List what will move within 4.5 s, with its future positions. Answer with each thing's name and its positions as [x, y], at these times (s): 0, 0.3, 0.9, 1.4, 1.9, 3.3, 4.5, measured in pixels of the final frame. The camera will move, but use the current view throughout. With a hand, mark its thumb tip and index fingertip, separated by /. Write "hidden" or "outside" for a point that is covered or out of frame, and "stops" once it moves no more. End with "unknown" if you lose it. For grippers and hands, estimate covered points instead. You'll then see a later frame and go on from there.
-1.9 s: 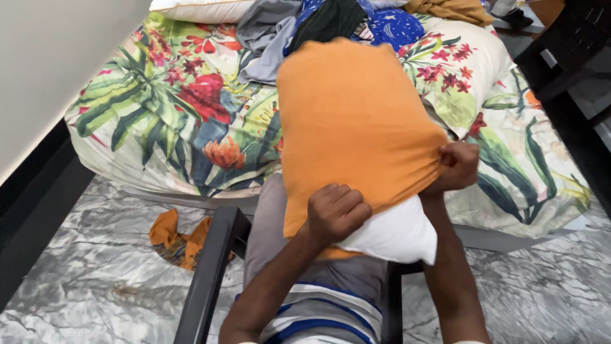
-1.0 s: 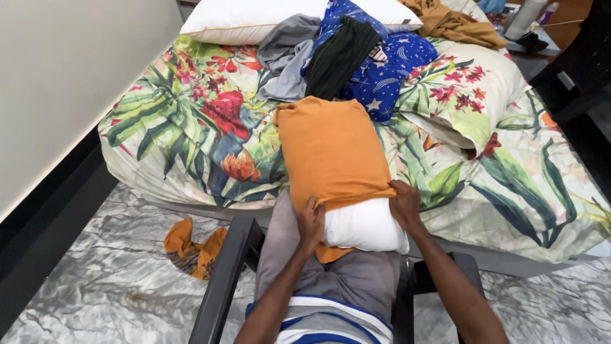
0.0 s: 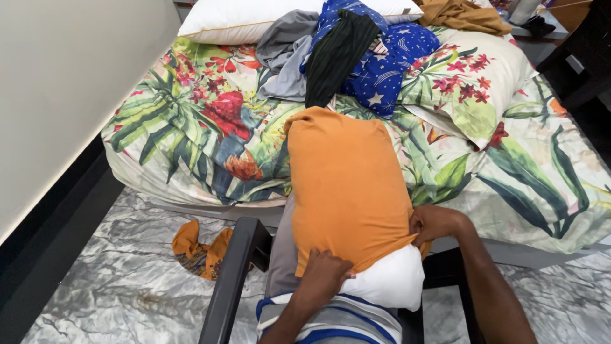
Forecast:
orange pillowcase: [348, 188] [354, 189] [353, 188] [354, 191] [350, 195] [360, 193] [359, 195]
small white pillow: [387, 277] [384, 277] [380, 275] [379, 280] [375, 287] stops
left hand: [354, 274]/[345, 272] [336, 224]/[336, 226] [336, 175]/[329, 174] [355, 153]/[346, 155] [355, 174]/[340, 166] [347, 158]/[348, 156] [352, 165]/[347, 158]
right hand: [417, 244]/[418, 237] [413, 191]/[409, 185] [399, 180]/[400, 170] [406, 188]/[406, 194] [398, 218]/[398, 221] [410, 202]/[410, 195] [401, 193]/[401, 189]

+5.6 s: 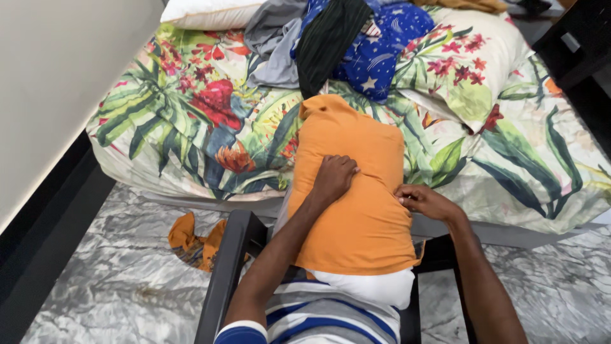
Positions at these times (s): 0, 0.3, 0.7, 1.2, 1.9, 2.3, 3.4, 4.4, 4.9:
orange pillowcase: [353, 191] [352, 198] [344, 197] [345, 195] [349, 196] [345, 197] stops
small white pillow: [370, 286] [380, 296] [365, 289] [363, 284] [366, 284] [366, 287] [363, 289] [368, 285] [365, 283]
left hand: [358, 170]/[354, 171] [365, 187]/[357, 191] [359, 176]/[351, 180] [345, 127]/[341, 124] [348, 121]/[346, 119] [355, 126]/[353, 127] [331, 141]/[319, 146] [325, 156]/[311, 146] [334, 154]/[330, 150]
right hand: [398, 202]/[395, 203] [393, 175]/[397, 170] [360, 135]/[364, 136] [361, 138]/[361, 132] [362, 137]/[363, 131] [362, 134]/[368, 134] [364, 155]/[384, 159] [356, 156]/[363, 156] [361, 151]/[367, 152]

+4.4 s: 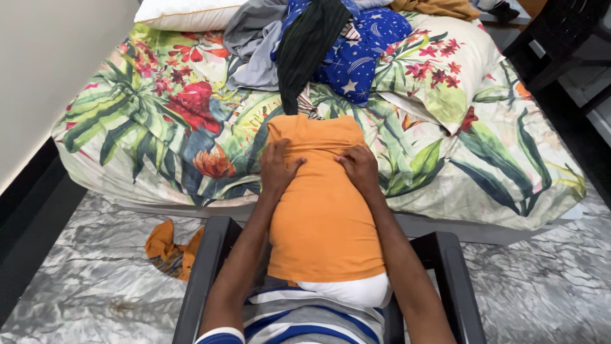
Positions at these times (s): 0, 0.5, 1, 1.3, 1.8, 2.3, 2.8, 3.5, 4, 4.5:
left hand: [305, 158]/[290, 148] [314, 156]/[310, 152] [316, 152]/[317, 148] [319, 156]/[318, 153] [332, 170]/[321, 171] [329, 171]/[315, 167] [326, 176]/[310, 173] [318, 178]/[315, 175] [317, 174]/[316, 172] [338, 192]/[330, 184]
right hand: [336, 158]/[344, 157] [341, 153]/[348, 153] [343, 153]/[348, 155] [347, 153]/[349, 155] [335, 172]/[350, 167] [345, 175]/[365, 182] [347, 180]/[366, 188] [345, 181]/[351, 180] [358, 175]/[359, 177] [350, 182]/[356, 190]

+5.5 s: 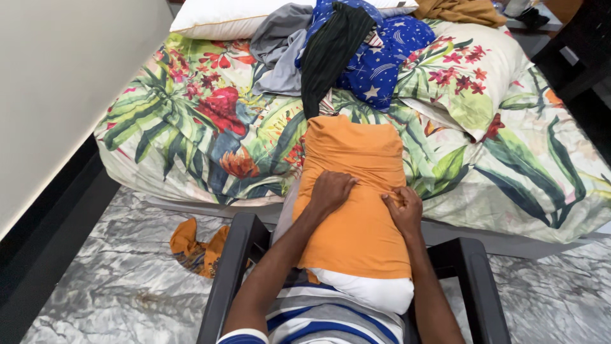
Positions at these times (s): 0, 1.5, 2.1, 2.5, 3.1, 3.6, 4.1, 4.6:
orange pillowcase: [354, 199] [355, 188] [364, 177] [365, 177] [337, 166] [331, 166] [326, 159] [330, 159]
small white pillow: [369, 290] [373, 268] [404, 263] [414, 257] [397, 234] [393, 235] [395, 215] hidden
left hand: [358, 181]/[348, 186] [317, 190]/[299, 188] [338, 224]/[342, 211] [363, 257]/[355, 248] [366, 255]/[350, 250] [403, 213]/[399, 205] [403, 193]/[399, 191] [432, 229]/[436, 220]
right hand: [382, 194]/[396, 197] [384, 236]/[374, 215] [346, 266]/[346, 244] [353, 239]/[354, 220] [336, 211]/[338, 196] [385, 245]/[399, 216] [385, 220]/[395, 204] [363, 204]/[368, 188]

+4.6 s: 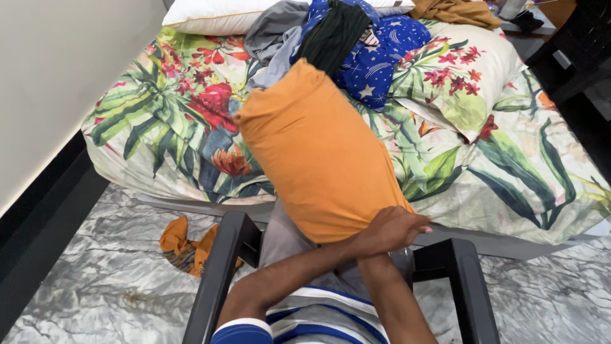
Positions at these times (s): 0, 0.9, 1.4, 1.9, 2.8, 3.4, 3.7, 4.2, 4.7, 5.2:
orange pillowcase: [322, 156] [348, 163] [360, 153] [372, 156] [354, 167] [350, 167] [343, 170] [349, 168] [338, 166] [335, 174]
left hand: [423, 228]/[428, 220] [322, 139]/[302, 125] [309, 130]/[285, 111] [313, 136]/[290, 121] [279, 173]/[266, 174] [256, 148]/[249, 157] [233, 123]/[226, 130] [406, 184]/[396, 157] [432, 178]/[418, 165] [440, 180]/[450, 174]
right hand: [355, 202]/[360, 186] [418, 223]/[405, 197] [466, 159]/[454, 158] [465, 141]/[465, 151] [452, 156]/[455, 158] [460, 162]/[466, 165] [460, 161]/[465, 165] [461, 163]/[431, 168] [430, 175]/[416, 176] [393, 202]/[399, 173]

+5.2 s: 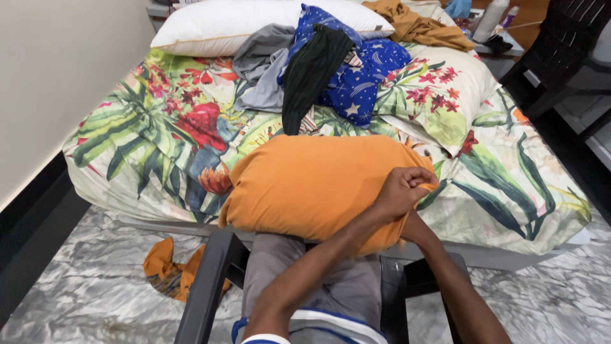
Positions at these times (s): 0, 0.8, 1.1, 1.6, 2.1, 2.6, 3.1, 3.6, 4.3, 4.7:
orange pillowcase: [325, 190] [340, 213] [352, 210] [352, 210] [357, 168] [347, 177] [340, 183] [343, 197] [347, 196] [334, 204]
small white pillow: hidden hidden hidden hidden hidden hidden hidden hidden [399, 245] [345, 282]
left hand: [427, 194]/[435, 188] [443, 308]/[450, 303] [357, 172]/[346, 159] [287, 161]/[266, 169] [274, 193]/[263, 199] [263, 168]/[268, 177] [246, 149]/[246, 147] [364, 217]/[344, 186] [309, 198]/[310, 180] [307, 201]/[289, 191]
right hand: [383, 216]/[387, 187] [374, 226]/[382, 205] [411, 229]/[420, 211] [461, 209]/[433, 211] [453, 117]/[453, 124] [371, 188]/[389, 159] [414, 180]/[427, 186] [423, 200]/[423, 208] [408, 221]/[416, 235] [357, 244]/[362, 252]

